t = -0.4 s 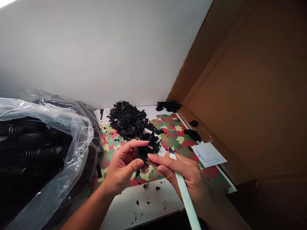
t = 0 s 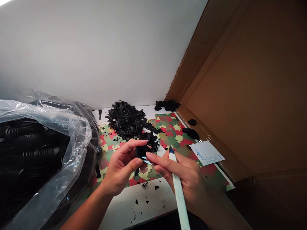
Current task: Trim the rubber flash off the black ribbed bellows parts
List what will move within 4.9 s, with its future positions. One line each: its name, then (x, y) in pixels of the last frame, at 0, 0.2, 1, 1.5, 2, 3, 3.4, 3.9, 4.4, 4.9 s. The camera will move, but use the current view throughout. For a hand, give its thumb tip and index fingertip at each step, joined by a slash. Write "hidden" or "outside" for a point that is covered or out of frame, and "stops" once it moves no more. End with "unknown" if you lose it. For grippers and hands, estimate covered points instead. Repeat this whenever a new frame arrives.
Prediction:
long white-handled trimming knife: (178, 190) (176, 190) (174, 188) (175, 189) (176, 188) (171, 188) (172, 188) (166, 188) (163, 186) (177, 184)
small metal snips: (148, 162) (147, 161) (146, 159) (147, 161) (147, 161) (144, 161) (144, 161) (143, 159) (142, 158) (154, 152)
left hand: (142, 159)/(145, 144) (141, 159)/(145, 142) (142, 159)/(146, 143) (143, 160)/(146, 144) (145, 161)/(148, 145) (138, 157)/(141, 146) (138, 157)/(140, 147) (139, 156)/(138, 147) (139, 155)/(138, 147) (143, 154)/(136, 142)
right hand: (158, 163)/(145, 155) (157, 162)/(144, 154) (156, 161)/(145, 154) (156, 163)/(145, 154) (156, 163)/(146, 156) (152, 162)/(143, 155) (153, 162)/(143, 155) (151, 160)/(142, 152) (151, 159)/(141, 151) (147, 156)/(140, 151)

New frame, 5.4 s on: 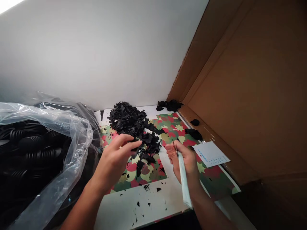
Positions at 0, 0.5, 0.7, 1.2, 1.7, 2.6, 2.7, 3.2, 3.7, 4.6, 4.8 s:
black ribbed rubber bellows: (134, 146) (142, 151) (142, 153) (141, 149) (136, 146) (135, 149) stops
long white-handled trimming knife: (183, 176) (177, 175) (177, 177) (177, 177) (176, 182) (164, 184) (170, 183) (166, 184) (163, 184) (163, 185) (166, 186)
small metal snips: (176, 148) (170, 151) (170, 150) (165, 146) (154, 151) (140, 158) (145, 156) (141, 157) (139, 157) (141, 158) (142, 159)
left hand: (133, 152)/(144, 148) (137, 146)/(145, 136) (138, 148)/(146, 139) (137, 147)/(142, 138) (136, 152)/(139, 135) (137, 153)/(138, 140) stops
right hand: (165, 142)/(171, 157) (161, 145)/(158, 147) (161, 146)/(157, 147) (158, 147)/(153, 139) (158, 156)/(147, 141) (148, 156)/(135, 148) (151, 154)/(140, 145) (145, 156)/(134, 150) (144, 157)/(134, 151) (146, 157)/(136, 152) (146, 158)/(137, 151)

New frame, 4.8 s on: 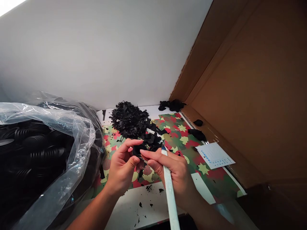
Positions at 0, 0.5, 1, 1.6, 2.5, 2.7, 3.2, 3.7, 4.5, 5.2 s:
long white-handled trimming knife: (169, 188) (166, 189) (165, 188) (183, 185) (171, 192) (170, 191) (163, 186) (166, 188) (164, 190) (198, 186)
small metal snips: (144, 160) (145, 158) (156, 152) (167, 147) (146, 162) (145, 161) (142, 156) (145, 158) (143, 158) (168, 142)
right hand: (149, 159)/(139, 152) (149, 156)/(140, 150) (144, 154)/(142, 157) (160, 148)/(153, 144) (152, 159)/(139, 151) (152, 159)/(139, 151) (150, 156)/(137, 148) (151, 157)/(139, 150) (151, 157)/(139, 150) (172, 143)/(160, 133)

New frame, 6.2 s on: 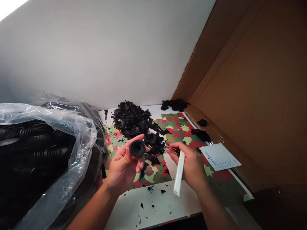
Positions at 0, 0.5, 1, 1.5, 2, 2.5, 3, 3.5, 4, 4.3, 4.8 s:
black ribbed rubber bellows: (137, 149) (148, 152) (135, 141) (137, 145) (138, 146) stops
long white-handled trimming knife: (179, 172) (186, 175) (188, 155) (189, 169) (181, 175) (182, 177) (182, 174) (185, 174) (183, 173) (182, 177) (194, 160)
small metal snips: (169, 148) (178, 149) (188, 153) stops
left hand: (134, 148)/(141, 137) (144, 150)/(149, 138) (132, 143)/(135, 133) (138, 150)/(138, 134) (140, 152)/(141, 135) (140, 153)/(141, 136) (140, 154)/(142, 136) (138, 152)/(142, 136) (138, 151)/(142, 137) (138, 151)/(143, 137) (134, 147)/(142, 135)
right hand: (167, 147)/(169, 152) (167, 153)/(163, 140) (172, 131)/(158, 123) (152, 151)/(156, 155) (144, 157)/(148, 164) (149, 152)/(154, 162) (145, 158)/(149, 165) (149, 154)/(155, 163) (146, 159)/(149, 165) (150, 153)/(151, 162) (165, 140)/(169, 147)

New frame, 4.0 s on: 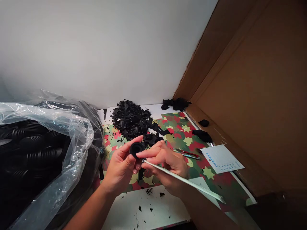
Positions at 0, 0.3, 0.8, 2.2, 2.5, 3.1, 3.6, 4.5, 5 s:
black ribbed rubber bellows: (204, 123) (204, 123) (204, 123) (173, 123) (145, 145) (144, 146) (143, 148) (134, 154) (134, 152)
long white-handled trimming knife: (183, 180) (182, 183) (196, 165) (179, 134) (153, 155) (146, 154) (141, 153) (146, 163) (148, 162)
left hand: (136, 154)/(141, 139) (136, 154)/(142, 139) (131, 150)/(141, 137) (124, 150)/(118, 127) (146, 145)/(145, 135) unknown
right hand: (144, 162)/(147, 169) (148, 156)/(149, 166) (164, 142)/(169, 150) (167, 127)/(168, 117) (139, 149)/(143, 143) unknown

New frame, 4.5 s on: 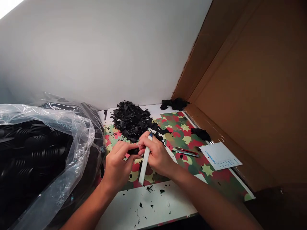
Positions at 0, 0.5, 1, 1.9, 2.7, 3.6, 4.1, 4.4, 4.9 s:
long white-handled trimming knife: (145, 160) (147, 159) (143, 160) (147, 158) (148, 167) (147, 166) (146, 163) (152, 149) (160, 167)
left hand: (136, 151)/(139, 150) (136, 150)/(134, 149) (130, 151)/(136, 152) (135, 149)/(132, 148) (141, 148)/(136, 148) (133, 149)/(134, 151) (133, 150)/(134, 151) (135, 150)/(134, 151) (139, 149)/(135, 142)
right hand: (141, 149)/(143, 154) (141, 143)/(140, 145) (140, 149)/(143, 153) (142, 145)/(142, 145) (144, 154)/(148, 156) (139, 149)/(134, 150) (141, 149)/(135, 155) (150, 137)/(146, 143) (140, 144)/(139, 145)

